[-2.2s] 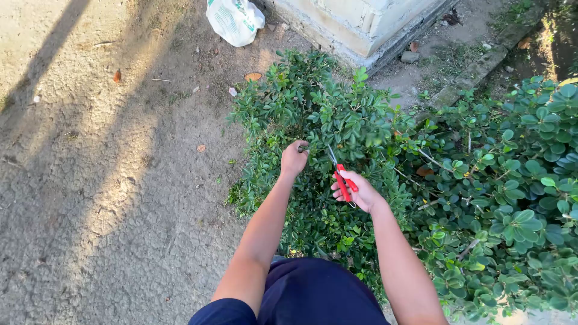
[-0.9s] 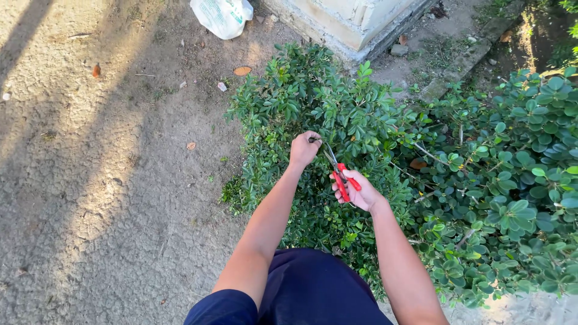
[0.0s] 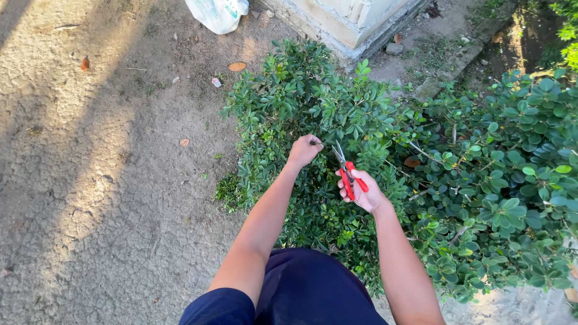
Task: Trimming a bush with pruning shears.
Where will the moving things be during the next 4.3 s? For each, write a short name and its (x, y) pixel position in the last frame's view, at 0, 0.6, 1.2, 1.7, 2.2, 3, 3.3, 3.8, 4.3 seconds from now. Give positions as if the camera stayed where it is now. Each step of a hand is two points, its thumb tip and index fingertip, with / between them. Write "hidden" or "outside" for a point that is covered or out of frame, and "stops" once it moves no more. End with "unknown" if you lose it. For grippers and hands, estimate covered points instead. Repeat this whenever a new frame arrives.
red-handled pruning shears: (347, 172) (387, 170) (347, 173) (341, 165) (346, 168) (364, 182) (366, 180) (359, 173) (355, 168)
left hand: (322, 147)/(319, 144) (354, 150)/(357, 150) (315, 138)/(319, 142) (316, 140)/(321, 143) (319, 143)/(321, 145) (345, 154)/(340, 140) (349, 147)/(350, 140) (332, 151)/(331, 147) (329, 153)/(330, 148)
right hand: (354, 169)/(337, 173) (400, 171)/(371, 169) (354, 167)/(339, 177) (342, 156)/(333, 169) (349, 161)/(339, 172) (367, 173)/(356, 181) (371, 175)/(358, 180) (361, 165)/(353, 174) (354, 160)/(350, 169)

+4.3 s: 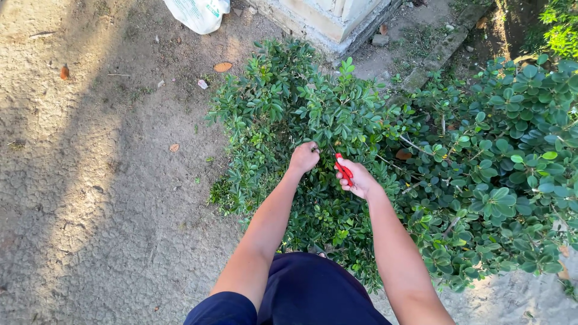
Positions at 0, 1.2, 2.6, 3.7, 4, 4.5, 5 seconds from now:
red-handled pruning shears: (341, 166) (276, 156) (374, 215) (464, 277) (478, 270) (503, 257) (529, 243)
left hand: (316, 151)/(317, 147) (227, 145)/(218, 141) (385, 206)/(387, 206) (472, 269)/(475, 269) (486, 266)/(486, 262) (487, 237)/(483, 232) (496, 218)/(493, 220)
right hand: (340, 159)/(337, 168) (275, 150)/(273, 159) (363, 219)/(363, 219) (451, 286)/(448, 285) (467, 279)/(465, 274) (489, 259)/(484, 260) (516, 247)/(510, 246)

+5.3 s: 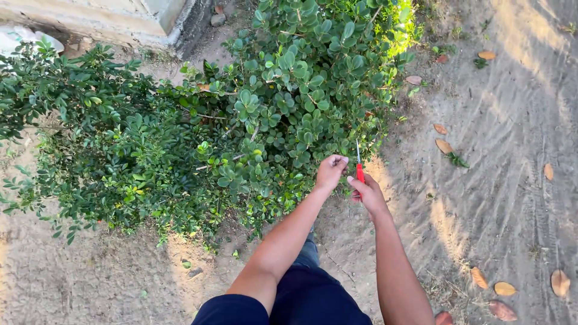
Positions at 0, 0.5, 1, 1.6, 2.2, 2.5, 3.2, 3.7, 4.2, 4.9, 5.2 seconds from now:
red-handled pruning shears: (359, 169) (359, 160) (314, 153) (273, 147) (263, 151) (254, 157) (242, 176) (237, 170) (234, 167) (242, 162) (248, 166)
left hand: (347, 159)/(348, 160) (349, 154)/(351, 149) (308, 152)/(308, 145) (237, 152)/(226, 142) (219, 150)/(217, 151) (221, 162)/(219, 159) (220, 157)/(218, 153) (220, 157)/(219, 155) (220, 159)/(219, 155) (219, 151)/(218, 150) (231, 151)/(227, 146)
right hand: (350, 178)/(351, 177) (351, 168)/(351, 168) (311, 166)/(308, 160) (268, 157)/(272, 157) (256, 159)/(261, 161) (248, 163)/(254, 165) (236, 180)/(242, 184) (230, 173)/(239, 179) (230, 170)/(237, 178) (240, 165)/(241, 171) (248, 163)/(246, 176)

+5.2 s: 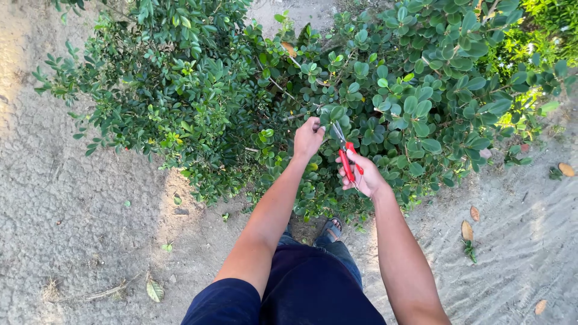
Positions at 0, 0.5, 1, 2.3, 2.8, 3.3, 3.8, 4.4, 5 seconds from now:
red-handled pruning shears: (347, 153) (341, 150) (343, 150) (342, 151) (334, 146) (340, 146) (354, 142) (336, 149) (335, 146)
left hand: (324, 128)/(319, 120) (322, 128)/(318, 120) (318, 129)/(314, 118) (318, 114)/(314, 114) (318, 114)/(314, 113) (311, 113)/(309, 108) (340, 129)/(324, 134) (315, 122)/(312, 123) (315, 124)/(313, 124)
right hand: (351, 150)/(338, 161) (346, 145)/(332, 160) (346, 147)/(336, 158) (349, 146)/(333, 160) (337, 139)/(327, 155) (344, 142)/(333, 156) (360, 139)/(344, 150) (343, 142)/(328, 158) (340, 141)/(328, 157)

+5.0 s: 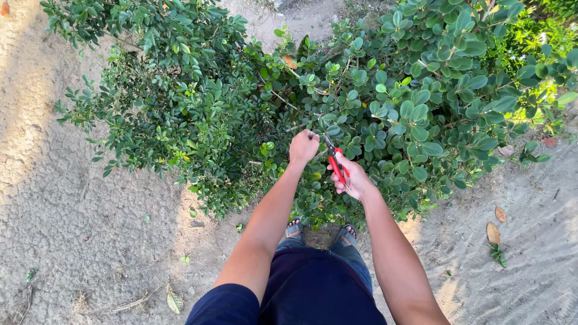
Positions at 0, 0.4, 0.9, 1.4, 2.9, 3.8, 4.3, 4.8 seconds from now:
red-handled pruning shears: (335, 158) (339, 159) (349, 158) (343, 163) (355, 165) (350, 152) (344, 145) (342, 144)
left hand: (316, 137)/(314, 137) (310, 133)/(308, 134) (311, 134)/(308, 122) (325, 133)/(329, 128) (312, 139)/(311, 128) (325, 132)/(316, 130) (322, 131)/(312, 131) (321, 130)/(310, 130)
right hand: (340, 153)/(329, 169) (344, 155)/(331, 168) (355, 154)/(338, 168) (348, 159)/(335, 174) (350, 167)/(348, 171) (351, 172)/(363, 150) (353, 162)/(358, 139) (351, 160)/(355, 134)

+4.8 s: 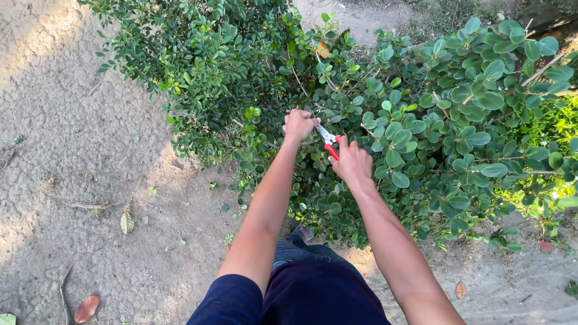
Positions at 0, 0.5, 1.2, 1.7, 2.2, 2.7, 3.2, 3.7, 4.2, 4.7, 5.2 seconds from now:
red-handled pruning shears: (330, 142) (329, 142) (337, 145) (330, 148) (329, 144) (328, 145) (338, 146) (333, 144) (331, 145) (331, 146) (344, 144)
left hand: (320, 122)/(310, 117) (321, 121)/(313, 125) (306, 115)/(306, 98) (310, 123)/(317, 108) (314, 120)/(316, 117) (310, 121)/(315, 118) (304, 119)/(303, 106) (318, 126)/(315, 124) (317, 127)/(315, 126) (315, 126)/(314, 126) (306, 115)/(285, 98)
right hand: (331, 161)/(347, 138) (328, 160)/(345, 142) (343, 136)/(327, 150) (338, 137)/(318, 155) (339, 135)/(317, 151) (337, 139)/(319, 153) (348, 142)/(329, 153) (341, 137)/(323, 150) (338, 138)/(322, 153) (336, 141)/(324, 153) (351, 141)/(335, 150)

